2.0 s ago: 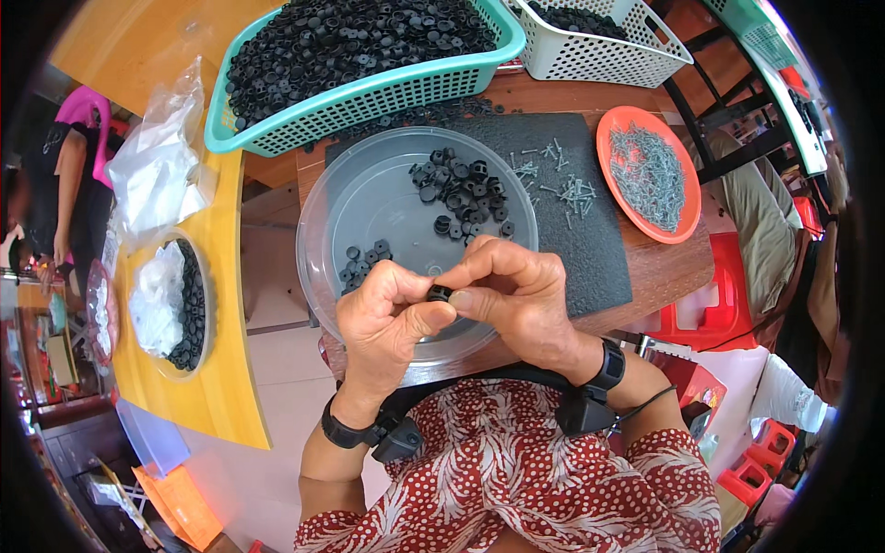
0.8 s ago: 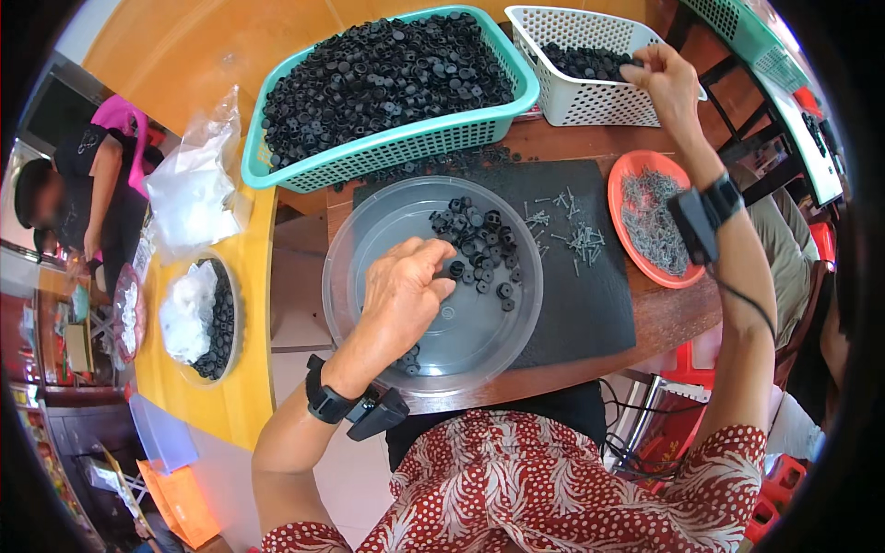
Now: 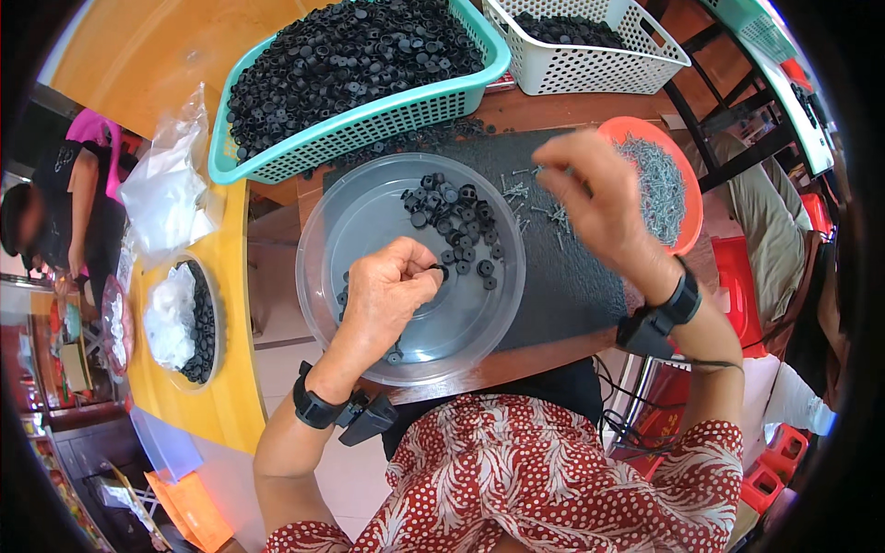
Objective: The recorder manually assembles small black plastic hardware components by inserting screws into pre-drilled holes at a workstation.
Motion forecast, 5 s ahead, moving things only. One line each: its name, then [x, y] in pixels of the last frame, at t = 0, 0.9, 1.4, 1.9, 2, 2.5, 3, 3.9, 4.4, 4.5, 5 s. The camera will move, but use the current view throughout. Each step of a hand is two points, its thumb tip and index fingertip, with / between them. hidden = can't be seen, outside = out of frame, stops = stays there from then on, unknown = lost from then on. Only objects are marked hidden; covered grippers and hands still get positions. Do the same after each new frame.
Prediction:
black plastic cap: [438, 272] [440, 295] [438, 310] [448, 296] [447, 296] hidden hidden hidden [453, 290] stops
small black plastic disc: hidden hidden hidden [416, 304] [416, 305] [419, 305] [419, 311] [405, 317] [409, 325] stops
small metal screw: hidden hidden hidden hidden hidden hidden hidden hidden [558, 236] [550, 242] [501, 276]
left hand: [434, 274]/[429, 267] [435, 294]/[433, 283] [424, 303]/[429, 292] [405, 304]/[425, 293] [405, 306]/[422, 291] [422, 309]/[417, 294] [424, 321]/[409, 300] [409, 326]/[400, 305] [413, 332]/[398, 318] [413, 330]/[399, 315] [413, 332]/[405, 313]
right hand: [545, 181]/[547, 160] [456, 308]/[453, 283] [453, 318]/[450, 299] [470, 297]/[464, 293] [470, 296]/[465, 293] [433, 300]/[431, 294] [430, 302]/[426, 302] [419, 316]/[421, 317] [561, 250]/[566, 240] [564, 244]/[570, 235] [557, 258]/[554, 246]

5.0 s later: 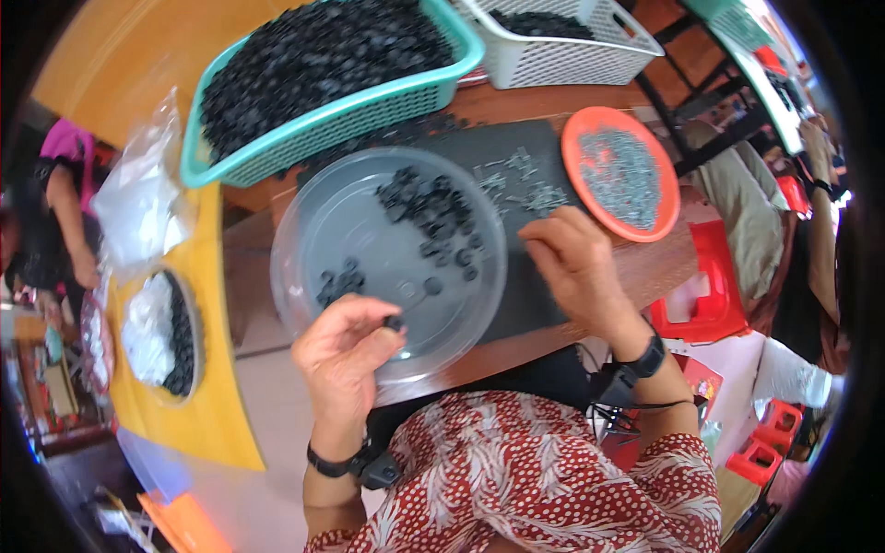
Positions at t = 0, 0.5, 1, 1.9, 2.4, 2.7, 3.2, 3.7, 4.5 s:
black plastic cap: [433, 286] [433, 286] [433, 286] [427, 288] [402, 294] [394, 301] [387, 310] stops
small black plastic disc: [393, 324] [397, 325] [400, 322] [369, 315] [367, 307] [368, 313] [369, 320] stops
small metal screw: [478, 268] [407, 321] [410, 318] [381, 312] [378, 301] [380, 309] hidden hidden hidden
left hand: [391, 331]/[382, 312] [396, 339]/[389, 310] [398, 336]/[393, 309] [369, 322]/[361, 304] [367, 316]/[359, 295] [369, 323]/[360, 301] [376, 329]/[359, 313] [382, 327]/[362, 315] [388, 329]/[367, 314]
right hand: [533, 248]/[530, 235] [423, 325]/[418, 309] [423, 320]/[425, 308] [457, 286]/[448, 279] [421, 305]/[413, 286] [411, 316]/[399, 287] [406, 320]/[387, 292] [402, 319]/[383, 293] [403, 314]/[377, 291]

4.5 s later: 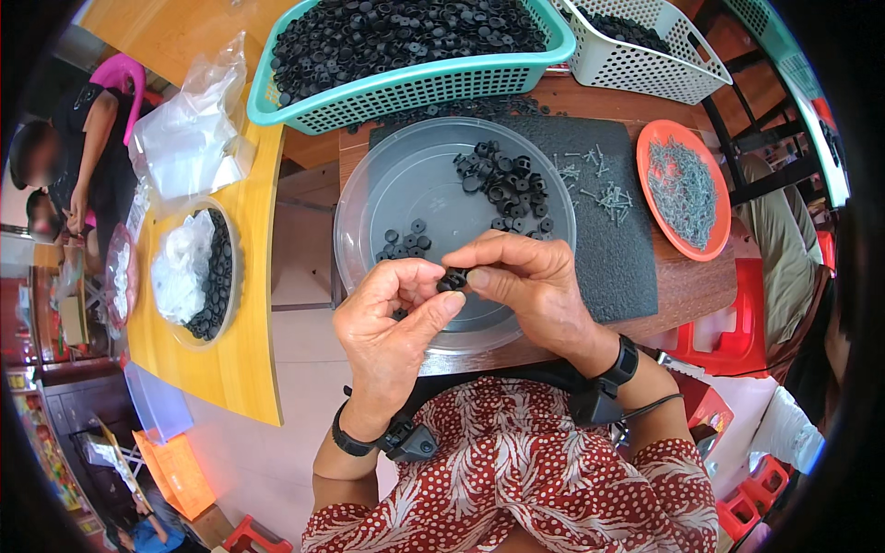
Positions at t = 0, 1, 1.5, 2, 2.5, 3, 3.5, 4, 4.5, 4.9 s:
left hand: [457, 295]/[439, 276] [456, 296]/[434, 279] [457, 293]/[434, 275] [460, 304]/[440, 262] [464, 305]/[446, 265] [468, 303]/[453, 265] [467, 301]/[454, 278] [460, 295]/[439, 283] [467, 311]/[448, 270] outside/[485, 550]

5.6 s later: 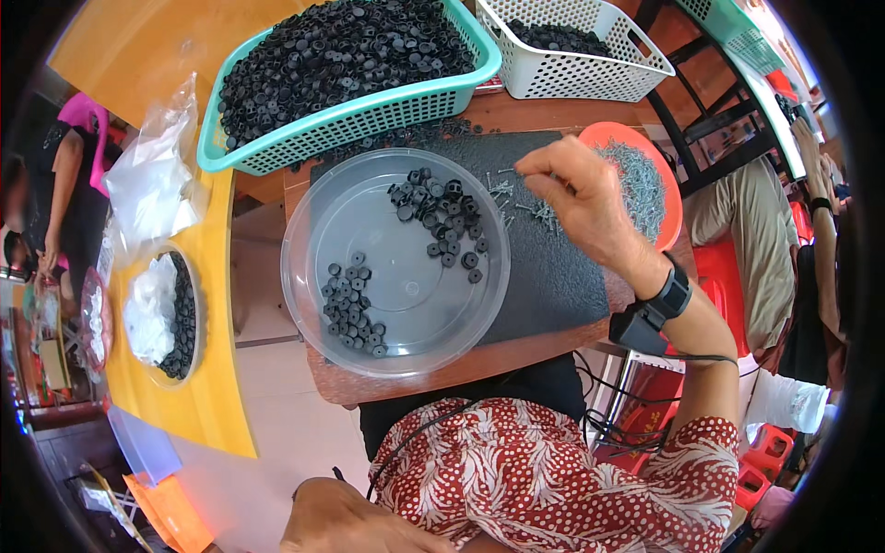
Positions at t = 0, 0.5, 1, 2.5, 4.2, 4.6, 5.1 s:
left hand: outside outside [394, 468]/[412, 438] [414, 318]/[401, 296] [381, 305]/[390, 300] [386, 310]/[395, 301] [388, 312]/[401, 301]
right hand: [534, 178]/[535, 169] [487, 270]/[483, 264] [476, 269]/[472, 264] [432, 304]/[427, 291] [517, 254]/[522, 252] [541, 260]/[536, 240] [546, 281]/[531, 258]

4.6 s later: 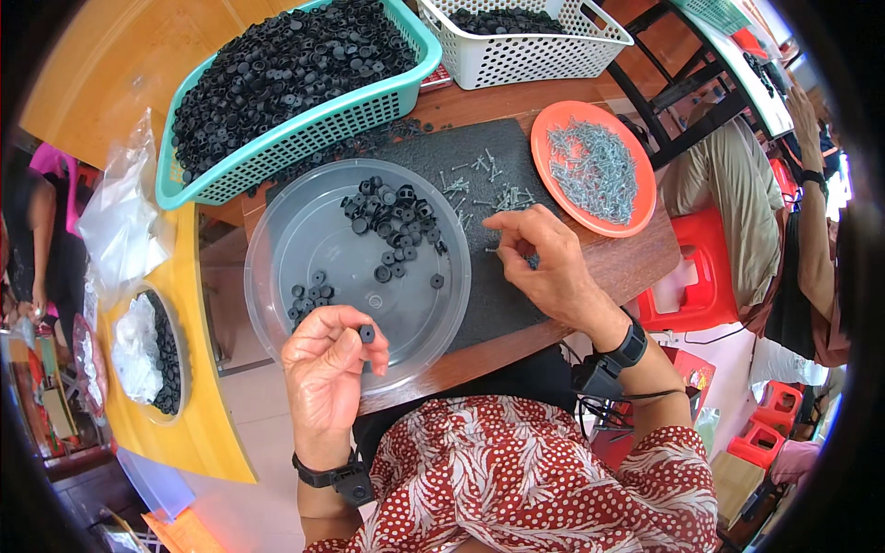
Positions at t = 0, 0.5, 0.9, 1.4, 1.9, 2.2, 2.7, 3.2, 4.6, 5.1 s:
small black plastic disc: [366, 333] [367, 334] [368, 332] [370, 330] [367, 329] [371, 329] [365, 328] [353, 323] [340, 329] [339, 333]
black plastic cap: [383, 274] [383, 274] [383, 274] [383, 274] [383, 274] [383, 274] [383, 274] hidden [358, 318] [350, 317]
small metal screw: hidden hidden hidden [378, 325] [377, 330] [374, 327] [368, 323] [363, 318] [349, 325] [348, 327]
left hand: [347, 330]/[358, 318] [349, 332]/[364, 318] [347, 333]/[364, 317] [356, 336]/[364, 314] [360, 337]/[360, 317] [368, 338]/[363, 317] [363, 335]/[360, 316] [345, 323]/[347, 312] [332, 338]/[328, 319] [339, 341]/[325, 327]
right hand: [508, 255]/[499, 235] [516, 275]/[497, 254] [475, 287]/[472, 273] [393, 329]/[387, 315] [395, 329]/[386, 320] [402, 333]/[384, 319] [403, 329]/[382, 311] [408, 274]/[401, 272] [377, 323]/[358, 300] [368, 325]/[350, 296]

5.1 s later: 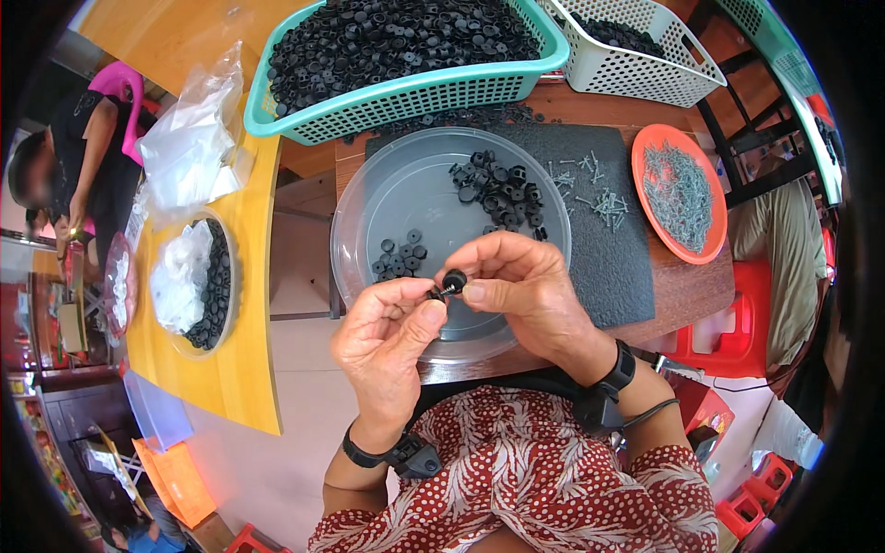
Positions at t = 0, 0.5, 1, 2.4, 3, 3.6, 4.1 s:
left hand: [436, 303]/[421, 286] [439, 306]/[420, 286] [442, 303]/[421, 287] [457, 304]/[433, 272] [457, 304]/[441, 274] stops

